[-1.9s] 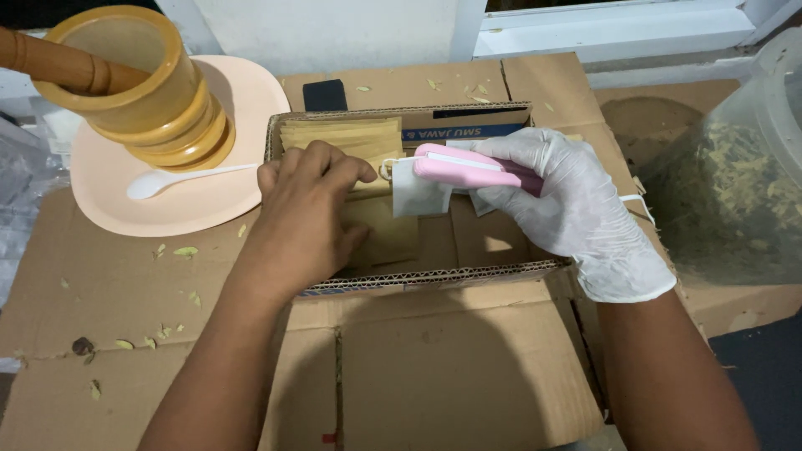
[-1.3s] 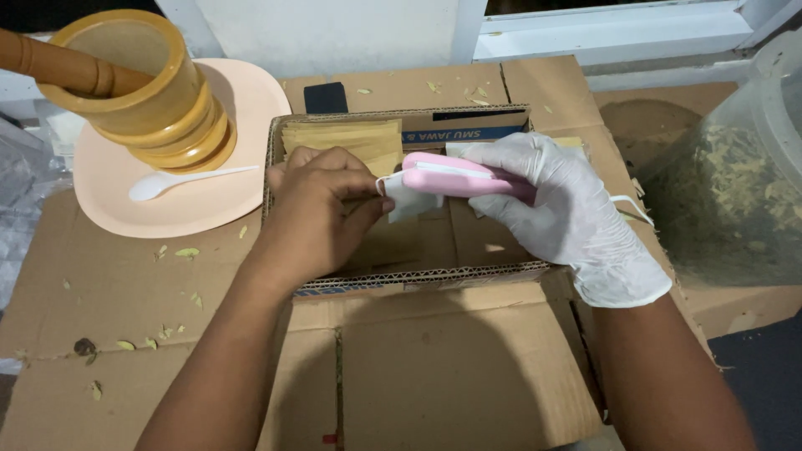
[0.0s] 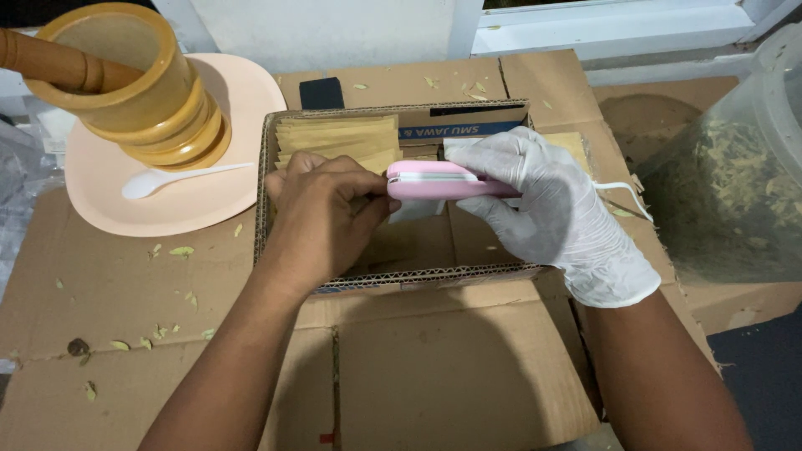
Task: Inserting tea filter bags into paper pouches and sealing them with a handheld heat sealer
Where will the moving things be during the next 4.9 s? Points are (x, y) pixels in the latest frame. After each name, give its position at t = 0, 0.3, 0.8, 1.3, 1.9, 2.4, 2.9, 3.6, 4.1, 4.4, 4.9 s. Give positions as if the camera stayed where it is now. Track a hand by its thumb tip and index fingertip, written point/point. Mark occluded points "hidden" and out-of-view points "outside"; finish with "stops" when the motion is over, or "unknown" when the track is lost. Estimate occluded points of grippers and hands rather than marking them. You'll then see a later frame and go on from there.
pink handheld heat sealer: (461, 183) (460, 182) (444, 176) (438, 182) (431, 185) stops
white tea filter bag: (415, 207) (423, 206) (411, 207) (410, 212) (404, 218) stops
left hand: (392, 202)/(400, 202) (416, 212)/(409, 157) (394, 197)/(399, 176) (388, 193)/(394, 200) (382, 197)/(396, 193) (398, 197)/(387, 196) stops
right hand: (458, 196)/(447, 154) (459, 194)/(447, 155) (430, 192)/(439, 157) (428, 194)/(443, 165) (426, 197)/(442, 171) (433, 199)/(439, 180) (433, 199)/(438, 178) (433, 200)/(439, 178) (429, 199)/(432, 175) stops

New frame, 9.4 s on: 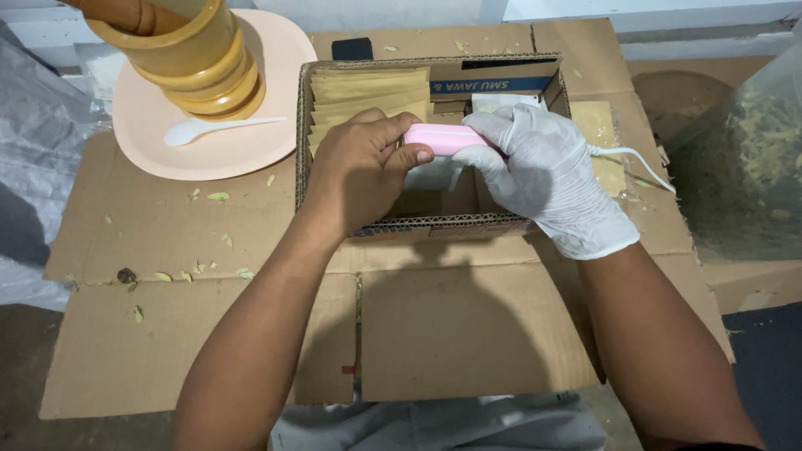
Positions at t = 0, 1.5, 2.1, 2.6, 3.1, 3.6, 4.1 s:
pink handheld heat sealer: (462, 139) (463, 141) (460, 141) (461, 140) (444, 148) (448, 137) (513, 123)
white tea filter bag: (434, 173) (434, 175) (432, 175) (435, 174) (421, 184) stops
left hand: (432, 147)/(421, 145) (432, 148)/(423, 146) (434, 147)/(424, 145) (429, 149)/(419, 139) (424, 127)/(407, 104) (421, 125)/(409, 109) (484, 141)/(469, 66)
right hand: (458, 147)/(462, 128) (456, 147)/(462, 131) (455, 148)/(461, 129) (455, 149)/(459, 127) (427, 162)/(424, 139) (437, 163)/(434, 118) (494, 155)/(510, 80)

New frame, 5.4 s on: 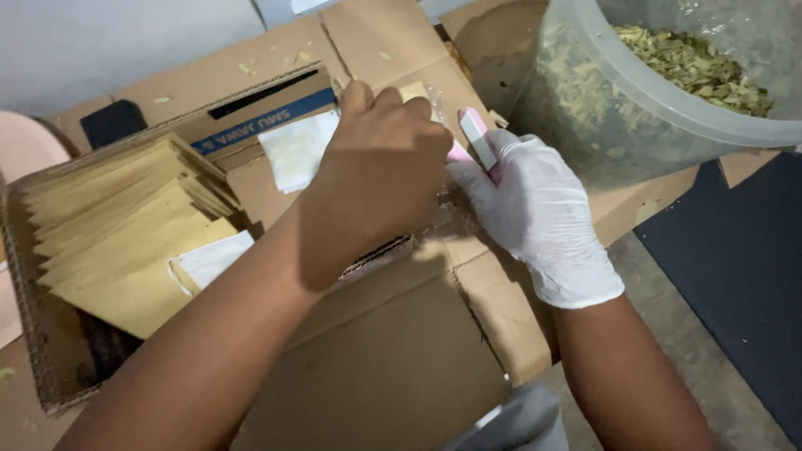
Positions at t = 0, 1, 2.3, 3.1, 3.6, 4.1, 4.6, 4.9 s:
pink handheld heat sealer: (482, 157) (488, 164) (504, 194) (435, 218) stops
tan paper pouch: hidden hidden hidden (165, 153) (51, 275) (64, 243) (5, 214) (87, 278)
left hand: (414, 178)/(422, 172) (444, 193)/(423, 194) (456, 198)/(454, 194) (83, 219)/(48, 248) (112, 317)/(32, 209) (56, 258)/(19, 221) (22, 252)/outside outside
right hand: (452, 160)/(480, 135) (469, 180)/(473, 153) (510, 115)/(481, 127) (297, 151)/(294, 107) (43, 280)/outside (133, 259)/(81, 164) (113, 255)/(87, 200) (138, 225)/(56, 212)

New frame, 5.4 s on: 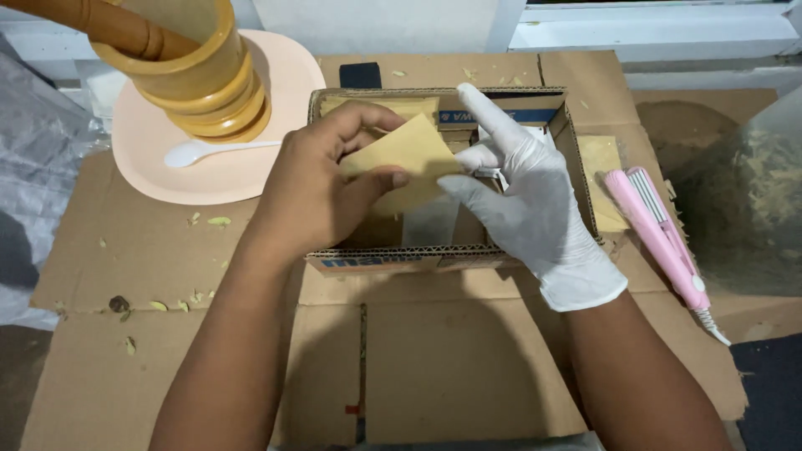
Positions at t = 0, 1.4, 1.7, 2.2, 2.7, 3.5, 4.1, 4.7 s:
tan paper pouch: (403, 163) (419, 170) (419, 165) (414, 171) (408, 174) (411, 167) (409, 170) (412, 176)
left hand: (405, 175)/(401, 135) (430, 231)/(454, 139) (422, 226)/(446, 149) (410, 216)/(418, 134) (408, 213)/(419, 131) (411, 220)/(418, 98) (419, 224)/(414, 109) (428, 226)/(418, 127)
right hand: (437, 177)/(467, 86) (429, 172)/(441, 131) (431, 173)/(454, 122) (450, 162)/(462, 99) (434, 178)/(445, 113) (425, 184)/(447, 98) (412, 213)/(430, 102) (408, 218)/(425, 105)

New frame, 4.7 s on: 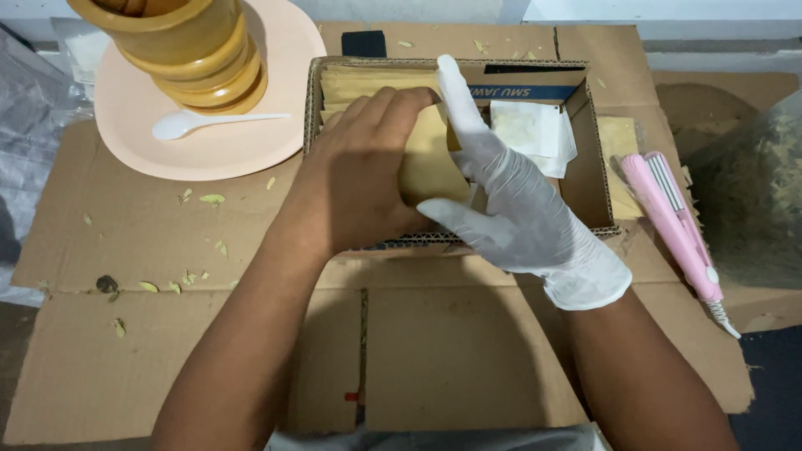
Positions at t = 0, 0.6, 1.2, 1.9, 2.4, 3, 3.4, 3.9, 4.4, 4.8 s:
white tea filter bag: (453, 216) (453, 216) (453, 216) (453, 216) (453, 216) (453, 216) (446, 210) (463, 186) (483, 101) (506, 83)
tan paper pouch: (426, 157) (433, 148) (428, 149) (427, 155) (427, 145) (414, 141) (417, 144) (411, 138) (413, 143) (419, 150)
left hand: (440, 212)/(434, 103) (433, 209)/(434, 96) (436, 223)/(424, 92) (442, 205)/(422, 98) (431, 196)/(433, 91) (426, 194)/(407, 88) (435, 199)/(418, 91) (436, 190)/(408, 79) (443, 194)/(403, 91) (441, 208)/(411, 100)
right hand: (423, 203)/(446, 76) (438, 172)/(469, 53) (442, 165)/(465, 57) (438, 166)/(464, 56) (442, 171)/(470, 57) (489, 133)/(516, 45) (446, 199)/(451, 117) (471, 159)/(458, 171) (517, 101)/(524, 51) (514, 113)/(536, 64)

